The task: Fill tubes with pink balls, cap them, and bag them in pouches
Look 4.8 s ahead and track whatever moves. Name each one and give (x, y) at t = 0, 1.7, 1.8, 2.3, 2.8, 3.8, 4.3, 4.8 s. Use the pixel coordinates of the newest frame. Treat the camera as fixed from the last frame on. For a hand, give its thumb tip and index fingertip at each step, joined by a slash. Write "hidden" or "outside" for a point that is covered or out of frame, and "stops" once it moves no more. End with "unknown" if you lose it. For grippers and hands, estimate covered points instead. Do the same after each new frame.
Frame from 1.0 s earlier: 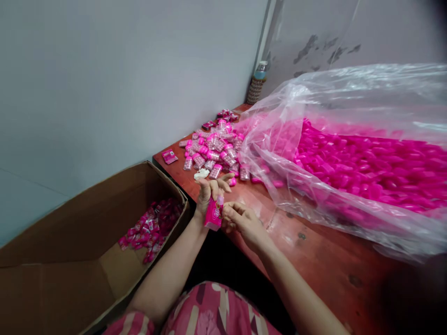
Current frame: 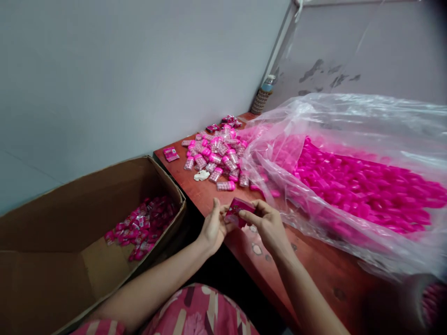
stack of pink printed pouches: (240, 209) (207, 217) (211, 215) (214, 208) (217, 206) stops
pink printed pouch: hidden hidden hidden hidden hidden (218, 210) (213, 219) (205, 216)
left hand: (223, 201)/(238, 209) (200, 196)/(205, 206) (198, 201)/(204, 208) (203, 176)/(203, 173) (219, 214)/(219, 200) (199, 252)/(198, 258) (212, 216)/(216, 223) (205, 215)/(207, 221)
right hand: (240, 212)/(244, 214) (207, 200)/(210, 207) (209, 195)/(215, 199) (214, 194)/(214, 192) (237, 210)/(234, 212) (225, 202)/(228, 197) (220, 205)/(220, 202) (227, 194)/(224, 196)

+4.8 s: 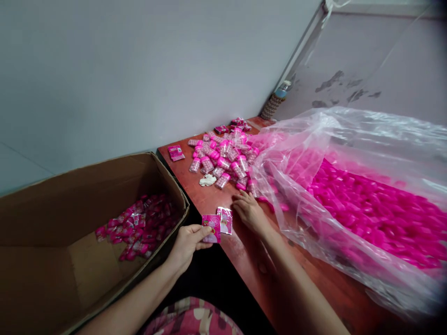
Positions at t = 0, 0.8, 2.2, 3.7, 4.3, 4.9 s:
pink printed pouch: (211, 228) (214, 220) (245, 225) (236, 230) (207, 226) hidden
pink-capped tube of balls: (241, 195) (250, 235) (245, 249) (237, 253) (214, 233) hidden
left hand: (212, 227)/(213, 233) (218, 213)/(216, 217) (248, 238)/(247, 246) (238, 238)/(240, 243) (211, 239)/(214, 243) (228, 226)/(232, 218)
right hand: (235, 204)/(230, 206) (248, 237)/(245, 236) (244, 251)/(239, 254) (241, 265)/(238, 256) (234, 259)/(237, 255) (246, 250)/(242, 253)

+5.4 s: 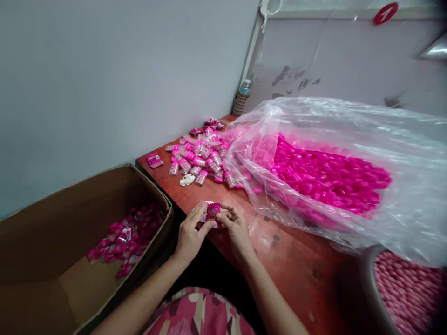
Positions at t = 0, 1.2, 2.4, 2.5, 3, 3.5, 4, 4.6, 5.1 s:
pink printed pouch: (213, 213) (197, 216) (200, 213) (201, 212) (206, 209) (208, 209) (210, 209) (210, 210) (209, 213)
pink-capped tube of balls: hidden (238, 205) (215, 230) stops
left hand: (211, 221)/(209, 204) (199, 216)/(201, 221) (201, 211)/(202, 214) (202, 212)/(204, 214) (208, 212)/(210, 217) (216, 217)/(215, 223) (216, 220)/(218, 226) (215, 219)/(216, 226) (213, 221)/(215, 226)
right hand: (219, 213)/(222, 206) (245, 203)/(243, 198) (218, 225)/(214, 231) (217, 226)/(214, 233) (216, 225)/(212, 227) (218, 226)/(213, 231) (218, 225)/(215, 230) (217, 225)/(214, 231) (215, 230)/(214, 231)

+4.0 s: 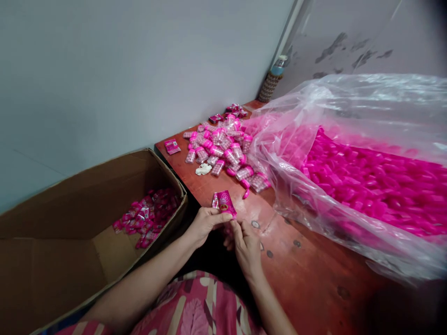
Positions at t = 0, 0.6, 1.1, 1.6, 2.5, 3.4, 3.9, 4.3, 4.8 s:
pink printed pouch: hidden hidden hidden hidden hidden (223, 221) (214, 222) (237, 217) (255, 217)
pink plastic cap: (246, 195) (246, 195) (246, 195) (246, 195) (246, 195) (246, 195) (248, 193) (245, 200) (271, 219)
left hand: (232, 216)/(233, 222) (230, 215)/(231, 222) (228, 217)/(229, 222) (219, 210)/(224, 217) (219, 213)/(218, 199) (223, 217)/(226, 221) (218, 216)/(218, 223) (234, 219)/(238, 221) (256, 229)/(257, 231)
right hand: (233, 222)/(229, 225) (231, 221)/(228, 227) (229, 226)/(228, 226) (230, 231)/(228, 224) (236, 221)/(234, 227) (229, 216)/(231, 206) (248, 195)/(251, 196) (258, 208)/(259, 216) (279, 218)/(272, 216)

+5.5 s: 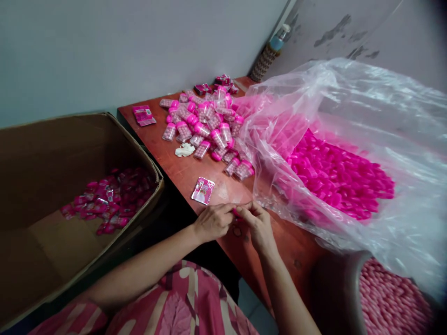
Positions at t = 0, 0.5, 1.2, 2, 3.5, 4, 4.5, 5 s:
pink printed pouch: (235, 212) (231, 211) (211, 202) (209, 200) (219, 194) (224, 195) (227, 202) (183, 190)
pink-capped tube of balls: hidden (235, 217) (235, 217) (240, 209) (222, 215) (226, 218) (229, 221) (193, 201)
left hand: (232, 220)/(241, 222) (230, 212)/(231, 217) (210, 201)/(210, 202) (206, 194)/(205, 194) (218, 194)/(218, 199) (227, 205)/(224, 211) (231, 213)/(227, 223) (191, 204)/(197, 203)
right hand: (239, 208)/(243, 214) (243, 199)/(242, 206) (250, 219)/(249, 217) (237, 214)/(245, 217) (226, 222)/(217, 222) (229, 225)/(219, 221) (232, 225)/(220, 227) (233, 216)/(230, 218)

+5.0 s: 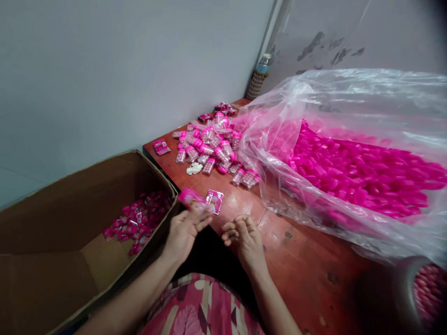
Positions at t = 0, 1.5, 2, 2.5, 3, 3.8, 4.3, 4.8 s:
pink printed pouch: hidden (214, 208) (212, 203) (206, 202) (209, 208) (207, 198) (212, 200) (216, 199)
pink-capped tube of balls: (249, 178) (249, 178) (249, 178) (249, 178) (249, 177) (233, 215) (226, 218) (225, 220)
left hand: (197, 209)/(204, 209) (215, 207)/(218, 209) (208, 202)/(212, 202) (202, 201)/(192, 187) (211, 205)/(213, 209) (204, 192)/(206, 194) (211, 194)/(212, 197) (221, 202)/(219, 207)
right hand: (238, 219)/(237, 223) (222, 202)/(225, 197) (216, 195)/(219, 194) (218, 192)/(220, 185) (237, 179)/(243, 181) (230, 216)/(230, 216) (223, 220)/(224, 221) (222, 221)/(224, 221)

